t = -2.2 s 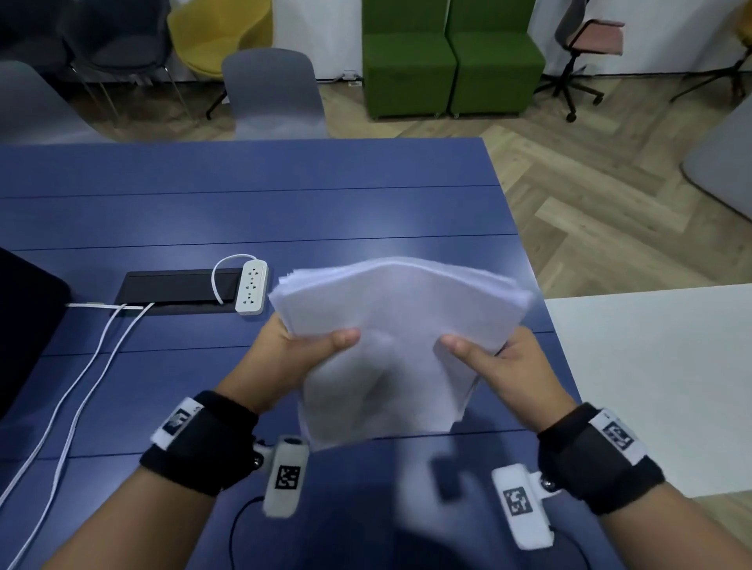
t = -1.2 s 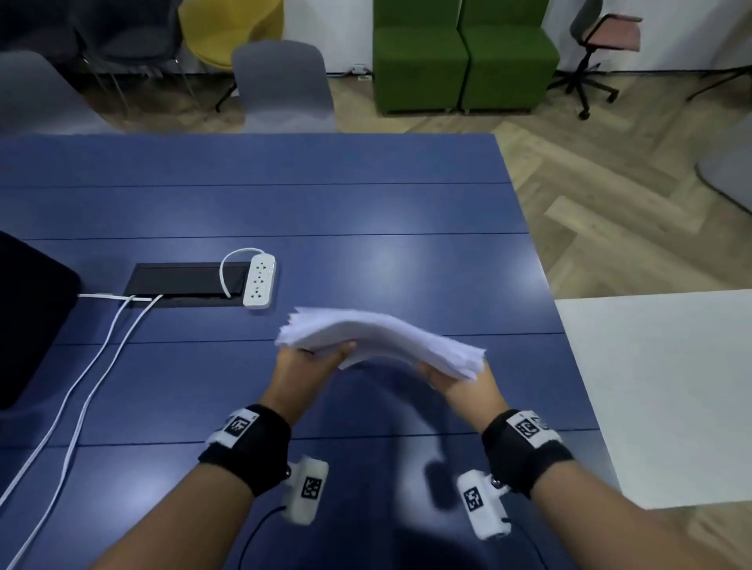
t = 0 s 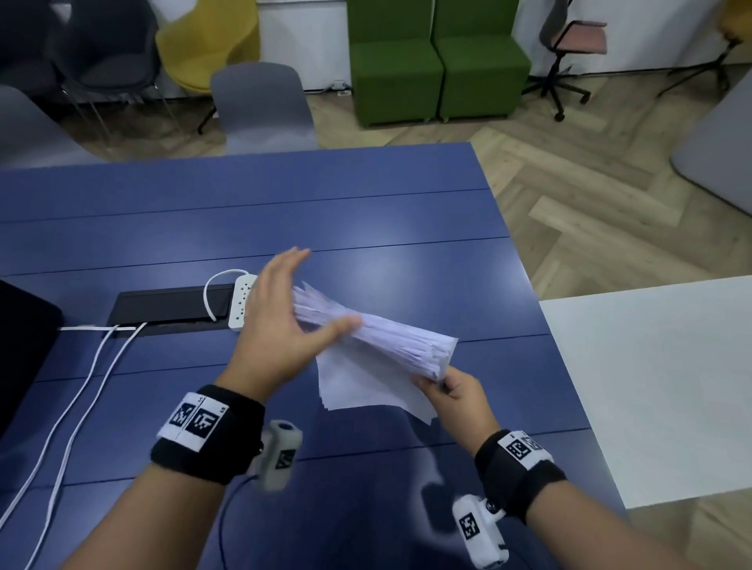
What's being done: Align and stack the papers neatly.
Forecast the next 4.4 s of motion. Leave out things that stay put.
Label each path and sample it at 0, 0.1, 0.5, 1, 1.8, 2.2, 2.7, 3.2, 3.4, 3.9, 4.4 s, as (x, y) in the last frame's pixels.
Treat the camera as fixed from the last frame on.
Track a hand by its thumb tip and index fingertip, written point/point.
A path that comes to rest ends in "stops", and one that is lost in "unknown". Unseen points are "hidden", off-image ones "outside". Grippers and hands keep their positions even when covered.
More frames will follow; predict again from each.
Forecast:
stack of white papers: (374, 353) (385, 368) (366, 378) (368, 415) (366, 376) (376, 370) (360, 362) (361, 358) (360, 355) (379, 372) (366, 334)
left hand: (350, 313)/(317, 260) (371, 379)/(374, 285) (349, 351)/(323, 357) (279, 369)/(289, 365) (305, 365)/(275, 355) (402, 397)/(378, 333) (454, 430)/(472, 351) (477, 409)/(469, 339) (439, 404)/(426, 331) (315, 366)/(316, 354) (307, 365)/(305, 364)
right hand: (412, 376)/(414, 380) (412, 378)/(410, 379) (424, 392)/(437, 392) (452, 390)/(439, 375) (431, 399)/(427, 383) (430, 386)/(433, 374) (442, 385)/(443, 383) (433, 391)/(436, 379) (428, 388)/(433, 377) (423, 390)/(422, 372) (460, 351)/(457, 335)

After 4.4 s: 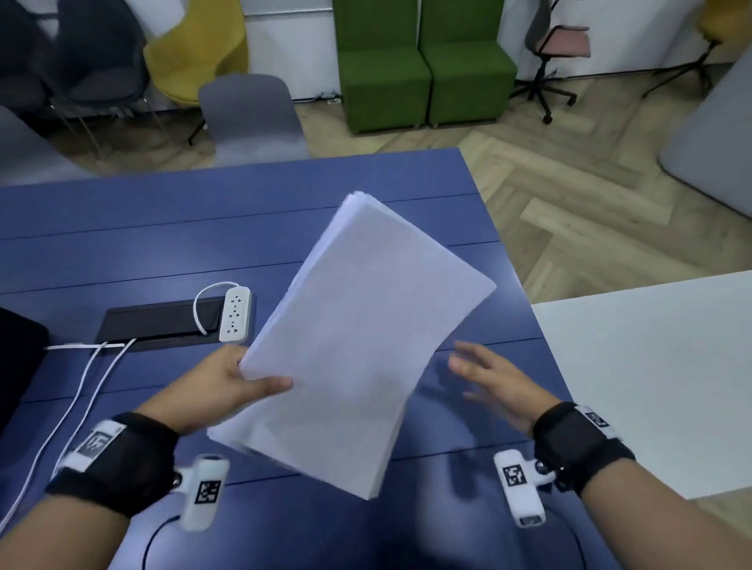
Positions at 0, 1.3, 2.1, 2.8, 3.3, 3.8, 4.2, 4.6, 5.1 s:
stack of white papers: (355, 347) (362, 388) (360, 377) (363, 375) (364, 375) (362, 373) (365, 371) (363, 360) (366, 366)
left hand: (295, 380)/(293, 379) (327, 375)/(336, 353) (295, 330)/(302, 352) (290, 339)/(308, 338) (294, 350)/(305, 350) (286, 334)/(308, 330) (316, 376)/(313, 316) (336, 362)/(333, 347) (338, 378)/(333, 372)
right hand: (449, 361)/(448, 343) (397, 381)/(398, 368) (394, 380)/(396, 368) (399, 367)/(397, 358) (398, 366)/(397, 355) (398, 369)/(396, 358) (398, 368)/(399, 358) (392, 361)/(397, 375) (394, 373)/(400, 374)

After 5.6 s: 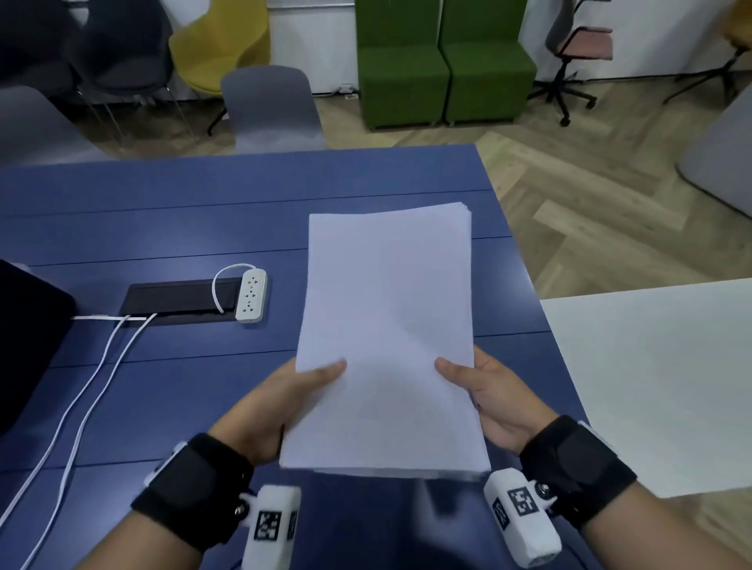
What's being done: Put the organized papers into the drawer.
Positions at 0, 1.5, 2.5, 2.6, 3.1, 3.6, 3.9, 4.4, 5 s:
stack of white papers: (387, 341) outside outside outside outside (744, 459) outside outside outside
left hand: (343, 360)/(358, 355) (600, 447)/(604, 444) outside outside/(732, 412) (713, 445)/(696, 438) (714, 458)/(696, 448) (740, 482)/(723, 473) outside outside
right hand: (438, 364)/(423, 344) outside/(695, 543) outside outside outside/(717, 483) (733, 510)/(722, 501) outside outside outside

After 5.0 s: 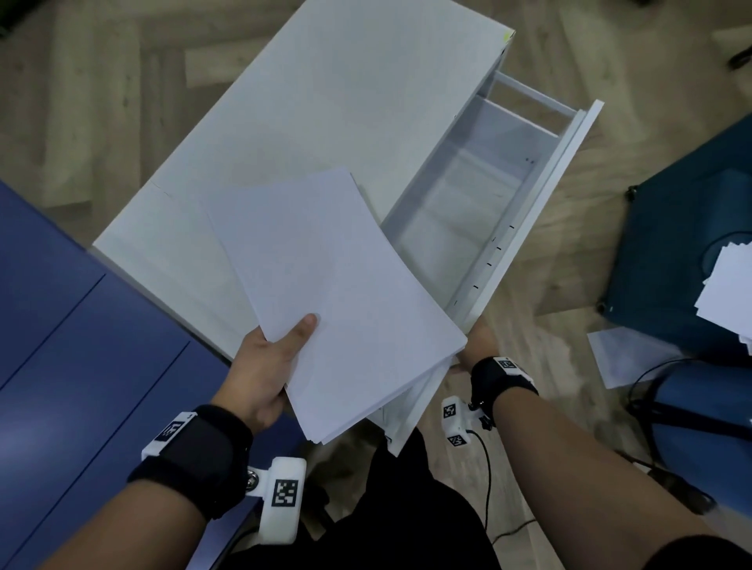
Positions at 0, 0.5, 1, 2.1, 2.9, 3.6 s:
stack of white papers: (334, 301) (336, 295) (402, 298) (366, 331) (350, 323) (350, 323)
white cabinet drawer: (464, 259) (452, 246) (452, 246) (452, 246) (452, 246) (415, 259)
left hand: (312, 316)/(317, 308) (319, 316)/(323, 309) (384, 364)/(385, 359) (267, 345)/(286, 294) (270, 346)/(287, 297) (271, 336)/(286, 299)
right hand: (450, 328)/(456, 326) (452, 277)/(424, 306) (477, 301)/(463, 278) (405, 301)/(397, 295) (382, 294)/(390, 284) (483, 271)/(453, 295)

